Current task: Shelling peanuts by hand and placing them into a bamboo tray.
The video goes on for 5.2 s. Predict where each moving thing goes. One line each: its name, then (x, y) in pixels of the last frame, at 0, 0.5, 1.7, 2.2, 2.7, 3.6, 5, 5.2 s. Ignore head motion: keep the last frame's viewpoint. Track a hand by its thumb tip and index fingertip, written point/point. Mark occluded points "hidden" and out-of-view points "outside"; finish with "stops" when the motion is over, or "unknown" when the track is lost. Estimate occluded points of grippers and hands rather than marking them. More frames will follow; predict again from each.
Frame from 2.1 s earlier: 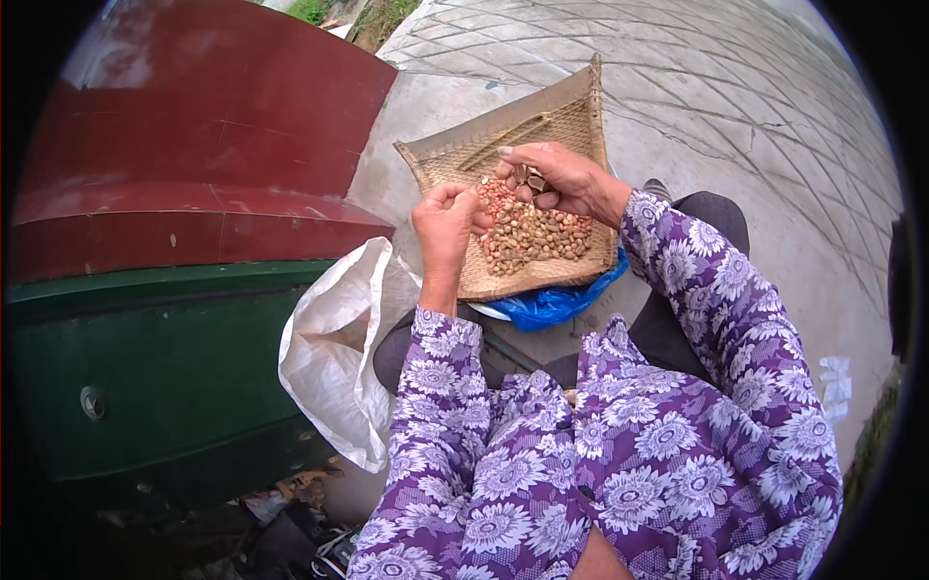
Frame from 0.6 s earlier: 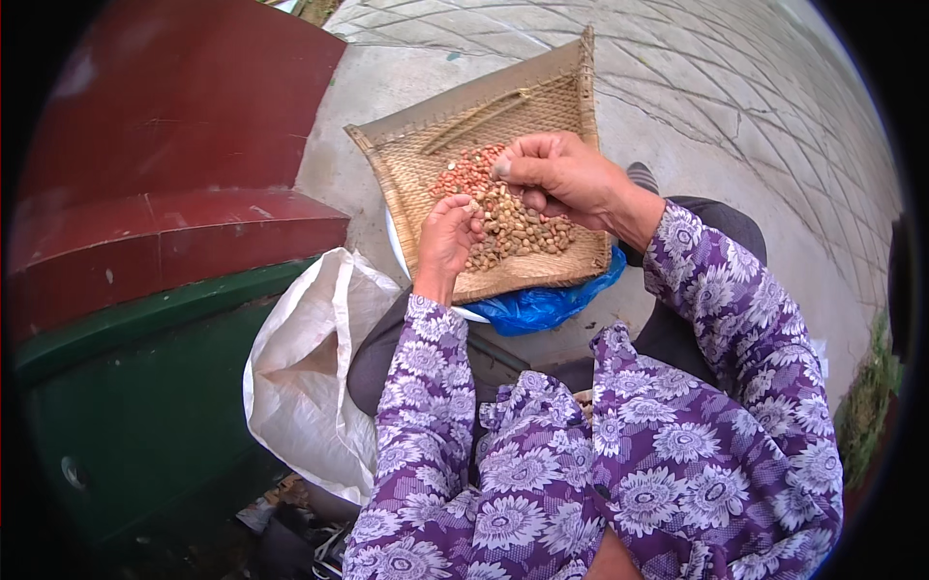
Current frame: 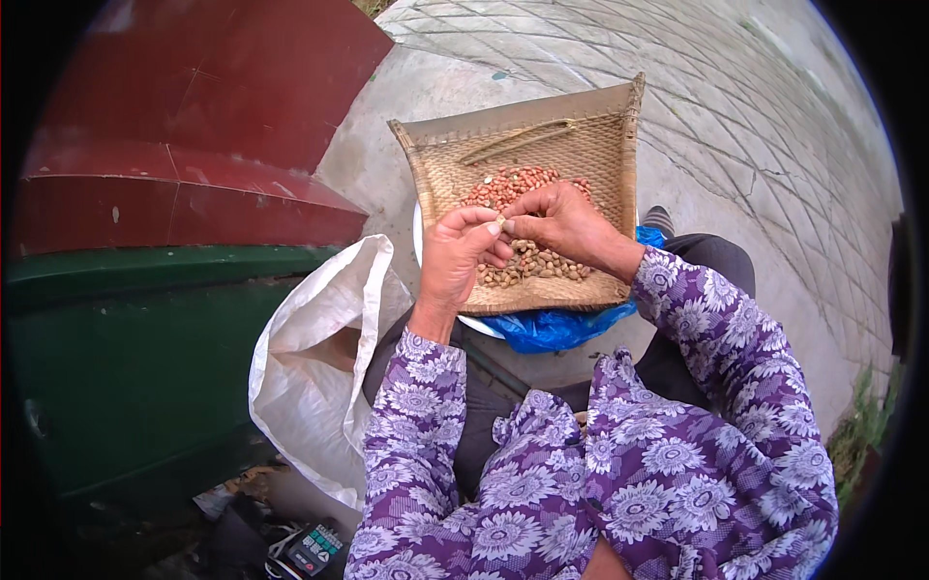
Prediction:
peanut pod: (502, 220) (503, 230) (487, 209) hidden hidden hidden hidden hidden
left hand: (491, 225)/(493, 215) (496, 231)/(497, 224) (481, 206)/(480, 201) (517, 214)/(513, 208) (494, 220)/(508, 201) (498, 202)/(492, 196) (499, 210)/(487, 204) (501, 209)/(489, 201)
right hand: (512, 227)/(509, 227) (513, 233)/(507, 229) (529, 206)/(531, 203) (513, 202)/(523, 216) (371, 309)/(373, 300) (616, 232)/(625, 206) (620, 226)/(618, 215) (618, 227)/(620, 218)

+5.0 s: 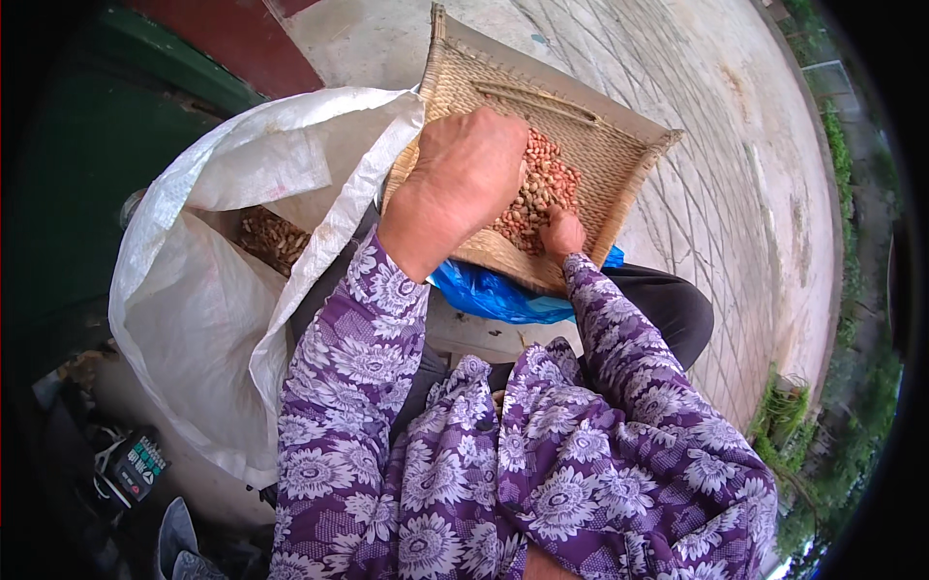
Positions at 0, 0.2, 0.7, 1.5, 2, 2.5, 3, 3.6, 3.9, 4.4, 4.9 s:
peanut pod: hidden hidden (561, 160) (552, 161) (549, 166) (540, 166) (542, 159) hidden hidden hidden hidden
left hand: (512, 160)/(498, 147) (514, 161)/(502, 146) (548, 150)/(540, 129) (549, 164)/(547, 159) (546, 169)/(545, 166) (540, 172)/(539, 171) (529, 148)/(530, 146) (538, 147)/(537, 144) (558, 150)/(555, 146) (531, 85)/(537, 90) (541, 100)/(539, 105)
right hand: (547, 225)/(549, 213) (543, 224)/(547, 217) (573, 156)/(570, 175) (562, 166)/(546, 161) (558, 175)/(548, 170) (549, 178)/(541, 168) (567, 155)/(551, 163) (577, 136)/(561, 150) (558, 129)/(541, 146) (482, 205)/(487, 202) (494, 201)/(503, 204)

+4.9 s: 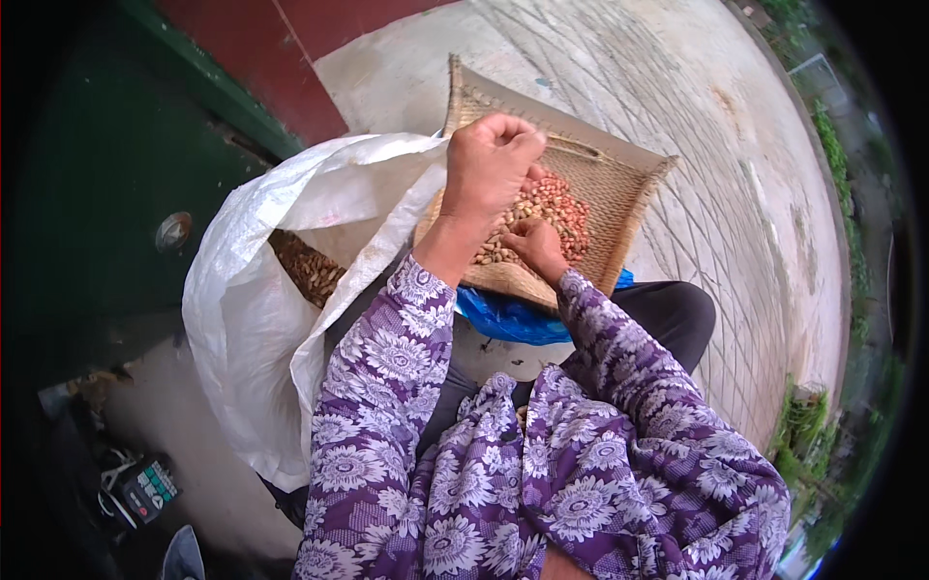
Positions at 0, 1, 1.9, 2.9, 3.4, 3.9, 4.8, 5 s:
peanut pod: hidden (524, 208) (516, 216) (517, 214) (521, 198) (498, 188) hidden hidden
left hand: (541, 139)/(540, 144) (516, 203)/(516, 200) (515, 215)/(512, 207) (514, 211)/(510, 210) (521, 196)/(513, 194) (493, 174)/(491, 178) (542, 180)/(535, 178) (510, 169)/(504, 168)
right hand: (506, 239)/(515, 241) (536, 216)/(530, 217) (529, 229)/(520, 219) (527, 227)/(520, 220) (527, 212)/(519, 204) (538, 186)/(535, 196) (549, 166)/(535, 181) (559, 155)/(551, 169)

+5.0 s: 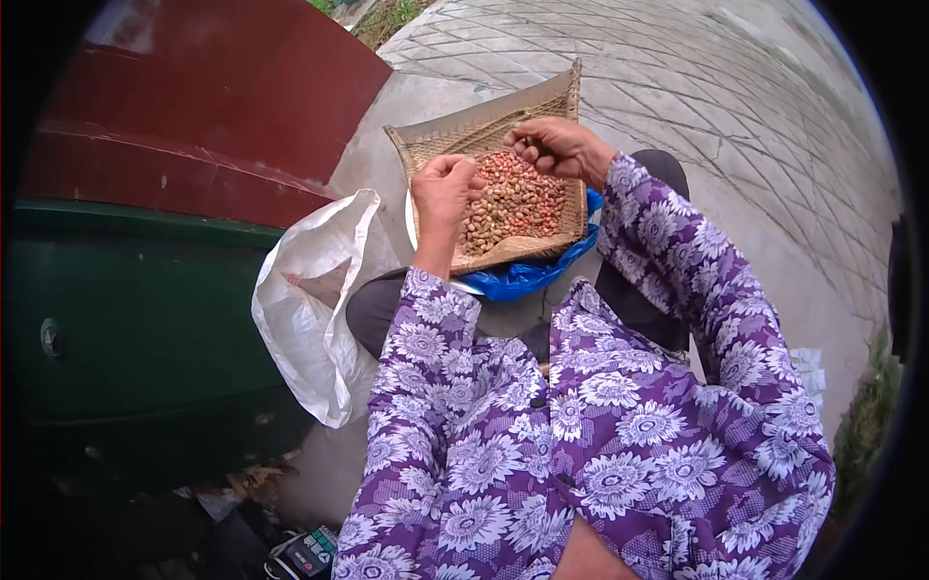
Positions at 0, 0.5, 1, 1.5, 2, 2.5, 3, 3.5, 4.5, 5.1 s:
dark peanut pod: hidden hidden hidden (481, 201) (470, 189) (462, 181) (464, 179) (465, 174) hidden hidden
left hand: (476, 161)/(476, 163) (496, 249)/(497, 250) (494, 261)/(491, 259) (468, 200)/(468, 194) (467, 197)/(464, 186) (457, 189)/(455, 179) (457, 190)/(453, 178) (457, 183)/(453, 176) (471, 232)/(482, 222) (482, 232)/(482, 235)
right hand: (513, 124)/(513, 140) (497, 111)/(492, 129) (479, 108)/(476, 131) (478, 165)/(485, 170) (469, 186)/(481, 193) (466, 168)/(476, 182) (469, 161)/(478, 175) (467, 149)/(475, 172) (333, 238)/(352, 236) (527, 123)/(527, 137)

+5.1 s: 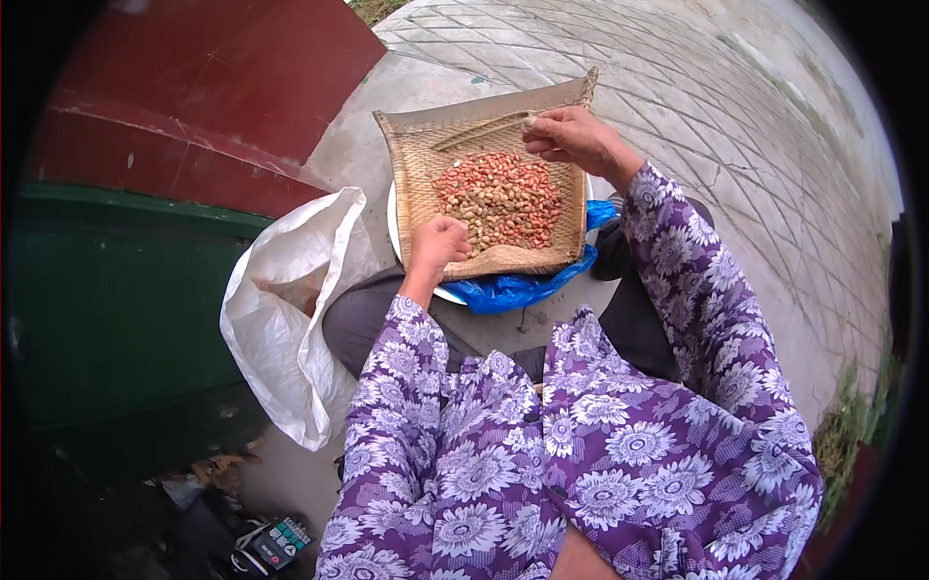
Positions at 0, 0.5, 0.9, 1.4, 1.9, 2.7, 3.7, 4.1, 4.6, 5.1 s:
peanut pod: hidden hidden hidden (477, 204) (474, 184) (481, 186) (478, 175) hidden hidden hidden
left hand: (465, 225)/(464, 229) (499, 267)/(500, 257) (489, 266)/(489, 262) (469, 207)/(469, 200) (467, 188)/(467, 183) (480, 189)/(478, 183) (469, 173)/(468, 170) (475, 176)/(476, 170) (452, 140)/(457, 139) (389, 127)/(400, 125)
right hand: (528, 120)/(525, 134) (511, 148)/(505, 169) (504, 154)/(498, 171) (486, 201)/(484, 202) (481, 187)/(482, 195) (494, 195)/(487, 188) (503, 163)/(499, 176) (503, 134)/(494, 152) (509, 130)/(509, 152) (527, 211)/(524, 205)

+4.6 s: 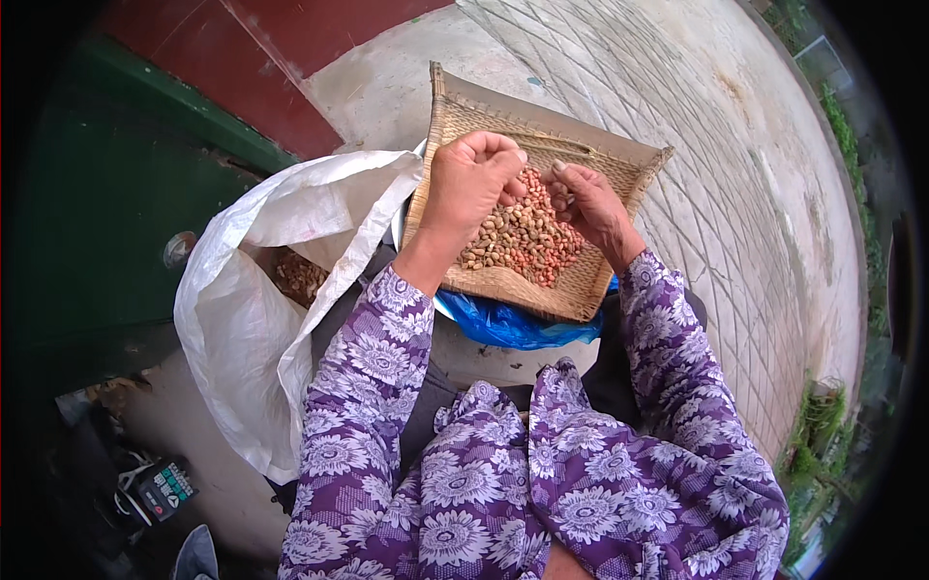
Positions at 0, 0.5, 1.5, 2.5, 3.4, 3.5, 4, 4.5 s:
peanut pod: hidden hidden (546, 179) (539, 180) (538, 202) (541, 201) (543, 195) hidden
left hand: (522, 158)/(523, 157) (484, 118)/(491, 121) (537, 163)/(532, 181) (533, 178)/(535, 177) (535, 206)/(535, 207) (535, 202)/(536, 204) (528, 191)/(532, 188) (521, 186)/(521, 186)
right hand: (556, 165)/(544, 183) (505, 231)/(503, 224) (549, 182)/(545, 182) (546, 191)/(546, 191) (545, 216)/(551, 215) (547, 214)/(552, 214) (566, 196)/(558, 207) (563, 168)/(546, 176)

